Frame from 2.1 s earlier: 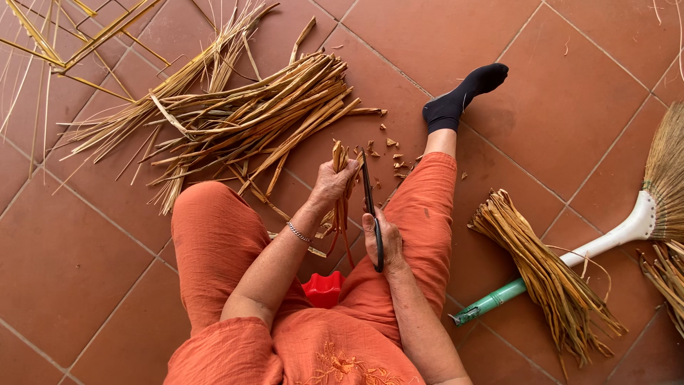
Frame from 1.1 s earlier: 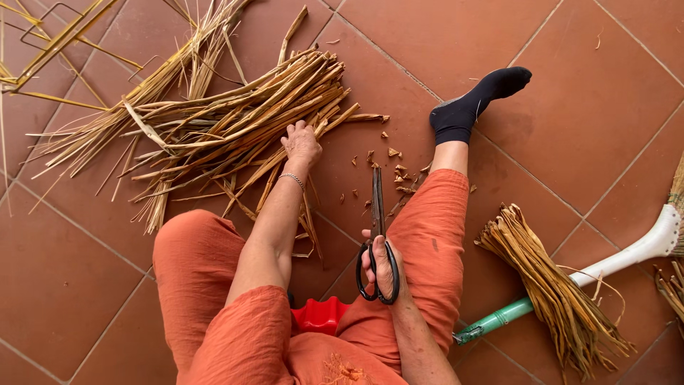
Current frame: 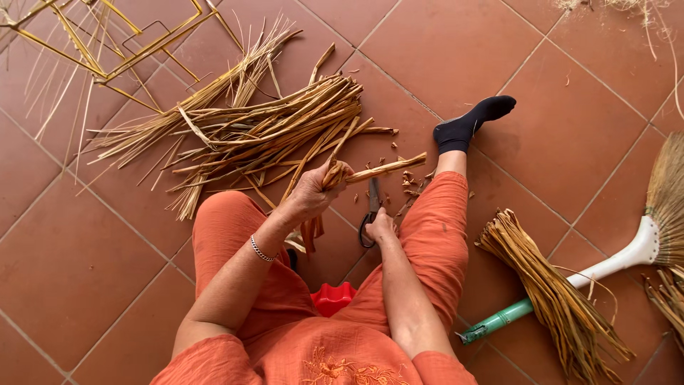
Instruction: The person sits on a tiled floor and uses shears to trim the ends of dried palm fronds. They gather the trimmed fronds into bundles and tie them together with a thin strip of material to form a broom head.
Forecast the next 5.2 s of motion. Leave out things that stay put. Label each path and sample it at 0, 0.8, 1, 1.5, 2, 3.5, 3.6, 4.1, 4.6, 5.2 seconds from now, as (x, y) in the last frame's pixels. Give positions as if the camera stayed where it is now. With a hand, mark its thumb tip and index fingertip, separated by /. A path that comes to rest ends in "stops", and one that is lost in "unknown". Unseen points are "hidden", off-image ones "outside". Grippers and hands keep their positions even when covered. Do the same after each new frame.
small bunch of dried fronds: (321, 200) (309, 195) (315, 195) (333, 206) (335, 212) (342, 206) (344, 212) (341, 213) (344, 214) (351, 211)
left hand: (346, 183)/(350, 175) (343, 192)/(345, 180) (343, 193)/(348, 186) (361, 199)/(357, 186) (363, 198)/(363, 201) (374, 204)/(379, 201) (374, 207)/(377, 202) (369, 203)/(368, 204) (370, 199)/(376, 196) (377, 199)/(381, 187)
right hand: (366, 223)/(381, 211) (375, 219)/(365, 214) (387, 212)/(383, 208) (385, 215)/(387, 206) (381, 212)/(387, 201) (381, 199)/(380, 199) (379, 198)/(380, 201) (368, 199)/(373, 203) (422, 185)/(422, 183) (403, 183)/(407, 192)

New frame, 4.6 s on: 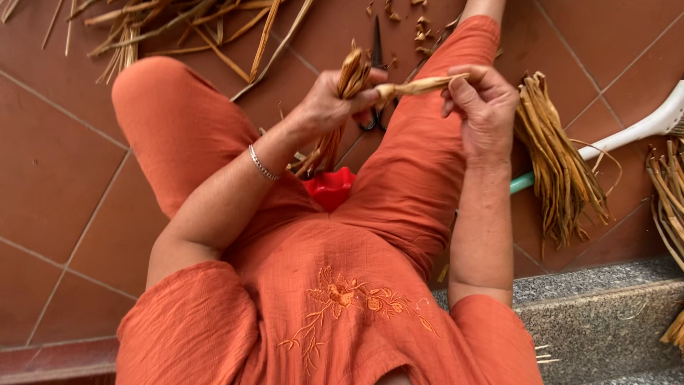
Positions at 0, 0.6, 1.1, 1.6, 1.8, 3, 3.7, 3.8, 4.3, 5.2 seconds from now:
black-handled shears: (377, 71) (377, 71) (380, 71) (379, 81) (379, 65) (368, 115) (410, 95) (413, 89) (418, 94) (400, 103)
small bunch of dried fronds: (337, 112) (346, 105) (331, 88) (322, 82) (322, 79) (329, 95) (295, 69) (297, 67) (326, 25) (347, 103)
left hand: (376, 92)/(384, 86) (382, 88)/(390, 69) (361, 54)/(360, 60) (342, 44)/(347, 45) (342, 45)/(347, 45) (349, 50)/(354, 53) (321, 15)/(308, 1) (325, 10)/(323, 16) outside (380, 53)/(382, 60)
right hand: (456, 76)/(456, 71) (425, 64)/(427, 79) (373, 95)/(388, 83) (370, 108)/(390, 89) (377, 82)/(391, 70) (355, 140)/(374, 107) (404, 101)/(391, 100) (396, 102)/(393, 96) (401, 103)/(393, 101) (391, 116)/(388, 99)

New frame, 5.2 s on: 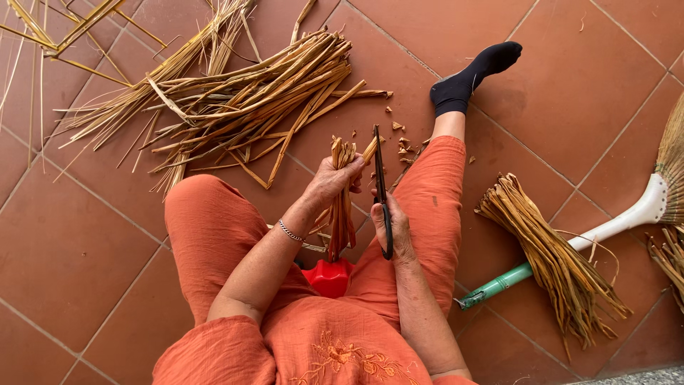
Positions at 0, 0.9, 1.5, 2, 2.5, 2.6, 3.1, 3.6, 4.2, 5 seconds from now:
black-handled shears: (382, 192) (374, 196) (391, 191) (386, 194) (378, 190) (377, 192) (374, 196) (375, 195) (385, 190) (397, 186)
small bunch of dried fronds: (341, 195) (342, 193) (313, 174) (345, 131) (346, 182) (345, 184) (345, 189) (346, 191) (310, 172) (334, 202)
left hand: (361, 159)/(365, 163) (359, 154)/(362, 162) (328, 134)/(330, 136) (362, 108)/(360, 97) (364, 143)/(364, 145) (364, 146)/(362, 149) (362, 149)/(360, 153) (361, 152)/(362, 157) (314, 134)/(313, 121) (349, 182)/(350, 174)
right hand: (374, 202)/(375, 190) (365, 207)/(374, 199) (397, 190)/(376, 196) (388, 193)/(371, 199) (374, 197)/(371, 192) (371, 200)/(372, 190) (368, 205)/(372, 196) (369, 202)/(369, 203) (392, 186)/(369, 194) (381, 188)/(379, 186)

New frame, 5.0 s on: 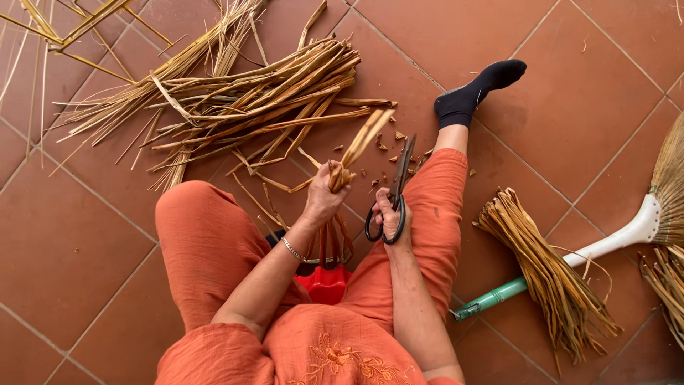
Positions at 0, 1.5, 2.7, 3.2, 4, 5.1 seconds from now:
black-handled shears: (397, 192) (402, 195) (370, 230) (367, 229) (366, 233) (407, 217)
small bunch of dried fronds: (333, 205) (341, 227) (329, 221) (330, 223) (335, 227) (343, 236)
left hand: (350, 187)/(351, 178) (361, 209)/(362, 207) (339, 186)/(338, 184) (343, 190)/(343, 190) (347, 195)/(347, 195) (361, 218)/(362, 211)
right hand: (381, 193)/(379, 192) (372, 210)/(378, 200) (371, 248)/(361, 227) (361, 247)/(361, 227) (367, 245)/(358, 235) (378, 230)/(390, 212)

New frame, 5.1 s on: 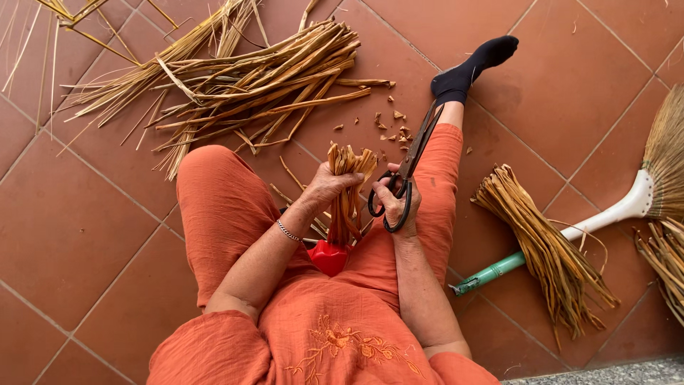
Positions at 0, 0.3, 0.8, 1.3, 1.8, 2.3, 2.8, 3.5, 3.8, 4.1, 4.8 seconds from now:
black-handled shears: (405, 171) (409, 166) (412, 165) (409, 164) (364, 178) (361, 180) (392, 173) (402, 141) (403, 140) (396, 155) (383, 183)
small bunch of dried fronds: (344, 192) (350, 197) (347, 193) (349, 196) (333, 178) (332, 179) (314, 168) (321, 127) (323, 122) (346, 136) (341, 169)
left hand: (361, 174)/(362, 169) (370, 185)/(373, 179) (366, 180)/(366, 166) (372, 182)/(373, 177) (343, 145)/(343, 146) (343, 147)/(344, 149) (313, 126)/(316, 130) (349, 110)/(348, 99) (355, 105)/(351, 94) (372, 110)/(373, 106) (365, 143)/(364, 143)
right hand: (378, 185)/(389, 168) (378, 181)/(389, 165) (385, 178)/(395, 162) (382, 179)/(390, 163) (368, 189)/(360, 181) (360, 191)/(357, 186) (400, 172)/(377, 181) (407, 160)/(380, 168) (407, 160)/(379, 168) (390, 168)/(377, 169) (376, 194)/(374, 181)

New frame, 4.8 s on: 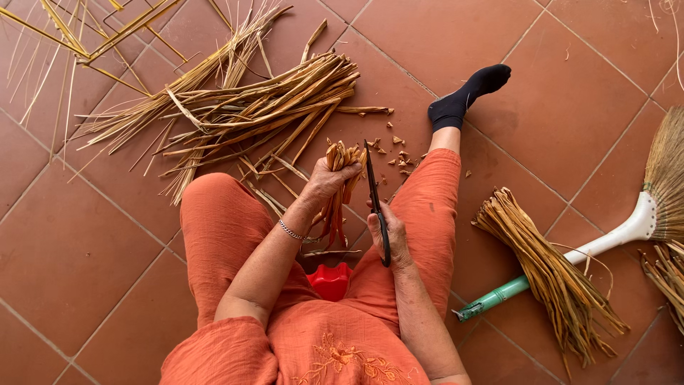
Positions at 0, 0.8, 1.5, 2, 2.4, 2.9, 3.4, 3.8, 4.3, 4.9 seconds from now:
black-handled shears: (375, 203) (370, 197) (361, 212) stops
small bunch of dried fronds: (337, 190) (311, 152) (307, 192) (318, 218) (312, 203) (309, 190) (332, 213) (330, 214) (338, 223) (341, 222)
left hand: (359, 165)/(359, 165) (327, 120)/(327, 109) (323, 157)/(327, 152) (350, 205)/(354, 198) (348, 201)/(345, 196) (346, 196)/(350, 182) (362, 201)/(365, 195) (362, 204)/(362, 201) (369, 214)/(376, 201) (369, 207)/(373, 198)
right hand: (370, 214)/(370, 202) (363, 203)/(378, 197) (337, 218)/(335, 202) (401, 196)/(396, 186) (389, 210)/(393, 195) (384, 214)/(379, 207) (379, 213)/(381, 203) (384, 210)/(386, 206) (379, 207)/(382, 207) (375, 204)/(376, 204)

